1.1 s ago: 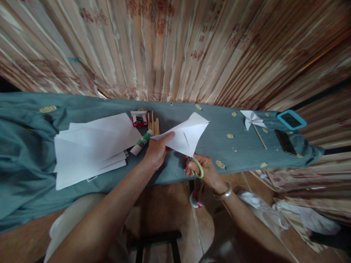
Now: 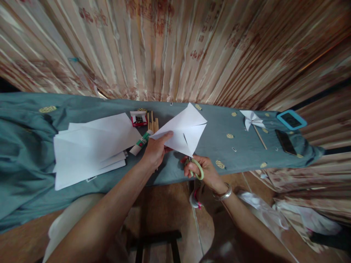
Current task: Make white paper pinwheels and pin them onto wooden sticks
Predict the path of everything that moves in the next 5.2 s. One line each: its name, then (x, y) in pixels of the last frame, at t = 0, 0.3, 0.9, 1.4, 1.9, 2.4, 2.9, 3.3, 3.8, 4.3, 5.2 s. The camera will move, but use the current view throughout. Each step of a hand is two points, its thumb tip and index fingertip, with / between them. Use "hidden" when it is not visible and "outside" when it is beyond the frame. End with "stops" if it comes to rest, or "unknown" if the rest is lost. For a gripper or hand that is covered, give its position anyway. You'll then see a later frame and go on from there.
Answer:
white paper square with diagonal cuts: (182, 130) (182, 128) (181, 127) (181, 127) (181, 127) (182, 127) (174, 124) (184, 141) (189, 145) (184, 143) (182, 141)
scissors with light green handles: (191, 157) (192, 157) (192, 157) (192, 157) (192, 157) (192, 158) (214, 154) (214, 140) (217, 137) stops
left hand: (175, 133)/(172, 131) (175, 134)/(172, 130) (175, 134)/(172, 131) (176, 134)/(171, 130) (175, 135)/(172, 130) (175, 134)/(172, 129) (168, 128)/(163, 123) (181, 141)/(177, 138) (185, 146)/(182, 143) (181, 145)/(178, 143) (176, 145)/(174, 143)
right hand: (187, 164)/(184, 169) (188, 163)/(185, 169) (187, 164)/(184, 167) (188, 163)/(186, 169) (188, 164)/(185, 168) (187, 165)/(184, 168) (212, 162)/(209, 155) (220, 145)/(221, 137) (201, 140)/(198, 140) (194, 141)/(192, 140) (190, 145)/(189, 143)

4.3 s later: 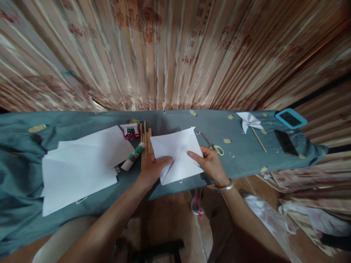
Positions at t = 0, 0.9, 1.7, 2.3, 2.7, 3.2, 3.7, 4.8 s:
white paper square with diagonal cuts: (177, 156) (175, 154) (171, 148) (168, 145) (171, 146) (169, 145) (174, 149) (173, 149)
scissors with light green handles: (212, 145) (212, 145) (212, 147) (219, 154) (203, 182) (195, 178) stops
left hand: (174, 159)/(172, 155) (169, 158)/(168, 155) (169, 156)/(165, 148) (167, 153)/(164, 148) (165, 152)/(163, 148) (165, 152)/(163, 150) (171, 156)/(167, 153) (171, 156)/(167, 151)
right hand: (188, 154)/(186, 151) (183, 158)/(182, 155) (215, 152)/(216, 145) (219, 163)/(218, 156) (219, 196)/(199, 178) (207, 185)/(193, 180) (204, 181)/(192, 179) (203, 182)/(192, 179)

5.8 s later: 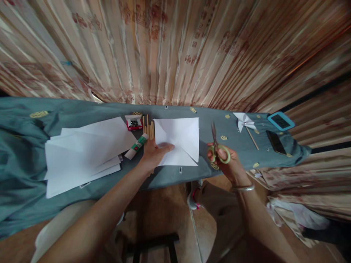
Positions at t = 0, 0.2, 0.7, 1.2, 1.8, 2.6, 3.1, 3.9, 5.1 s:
white paper square with diagonal cuts: (177, 141) (182, 147) (183, 149) (183, 150) (182, 149) (170, 138) (168, 136) (187, 145) (162, 129)
scissors with light green handles: (216, 146) (208, 143) (207, 146) (205, 147) (204, 149) (193, 157) (195, 150) (215, 138) (177, 156)
left hand: (175, 147)/(171, 144) (180, 151)/(177, 146) (181, 146)/(181, 145) (182, 147)/(179, 145) (182, 150)/(178, 145) (167, 136)/(166, 135) (164, 135)/(163, 132) (165, 133)/(171, 141) (155, 128)/(156, 128)
right hand: (217, 152)/(208, 147) (200, 150)/(201, 144) (198, 149)/(203, 150) (196, 151)/(200, 149) (195, 152)/(196, 152) (197, 163)/(184, 162) (192, 152)/(186, 151) (204, 146)/(206, 140) (179, 161)/(172, 163)

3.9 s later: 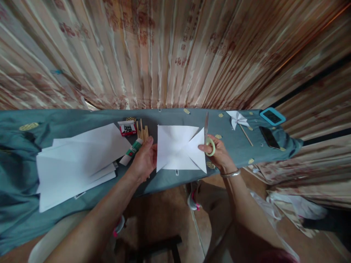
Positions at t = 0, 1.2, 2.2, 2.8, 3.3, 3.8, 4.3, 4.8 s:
white paper square with diagonal cuts: (180, 148) (155, 133) (158, 134) stops
scissors with light green handles: (207, 139) (169, 160) (169, 161) (167, 161) stops
left hand: (158, 138)/(165, 145) (149, 133)/(149, 133) stops
right hand: (197, 148)/(200, 141) (173, 165)/(167, 167) (170, 166)/(166, 169) (168, 167)/(164, 168) (166, 168)/(163, 166) stops

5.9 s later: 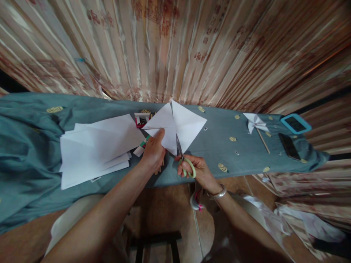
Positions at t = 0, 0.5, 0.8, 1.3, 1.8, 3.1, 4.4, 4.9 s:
white paper square with diagonal cuts: (175, 127) (174, 127) (184, 137) (187, 149) (187, 145) stops
scissors with light green handles: (183, 158) (218, 152) (219, 142) (218, 140) stops
green and white glue stick: (143, 145) (143, 145) (143, 145) (143, 145) (143, 145) (189, 144) (198, 139) (196, 141)
white glue stick cap: (138, 151) (138, 151) (138, 151) (138, 151) (138, 151) (185, 150) hidden hidden
left hand: (165, 127)/(167, 127) (166, 129)/(167, 128) (178, 138)/(174, 133) (187, 151)/(184, 148) (171, 147)/(177, 133) (190, 145)/(190, 159) (187, 163)/(190, 160) (188, 164)/(191, 159)
right hand: (181, 163)/(175, 163) (212, 153)/(213, 146) (218, 146)/(220, 139) (212, 140)/(209, 134) (198, 140)/(194, 133) (197, 134)/(186, 140) (194, 139)/(194, 138) (194, 143)/(193, 137)

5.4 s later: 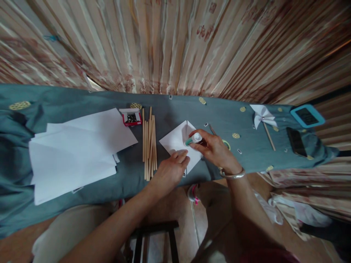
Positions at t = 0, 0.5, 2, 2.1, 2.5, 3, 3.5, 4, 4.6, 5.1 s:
green and white glue stick: (193, 140) (193, 137) (194, 138) (197, 137) (210, 133) (191, 146) (191, 146) (190, 148) (181, 145) (137, 134)
white glue stick cap: hidden hidden hidden hidden hidden (171, 155) (172, 152) (174, 156) (168, 152) (125, 145)
left hand: (184, 166)/(188, 161) (184, 166)/(188, 161) (184, 166)/(188, 161) (184, 167)/(188, 160) (186, 168)/(192, 157) (174, 161)/(170, 132) (174, 157)/(172, 142) (173, 160)/(178, 147) (166, 152)/(172, 144) (130, 145)/(133, 136)

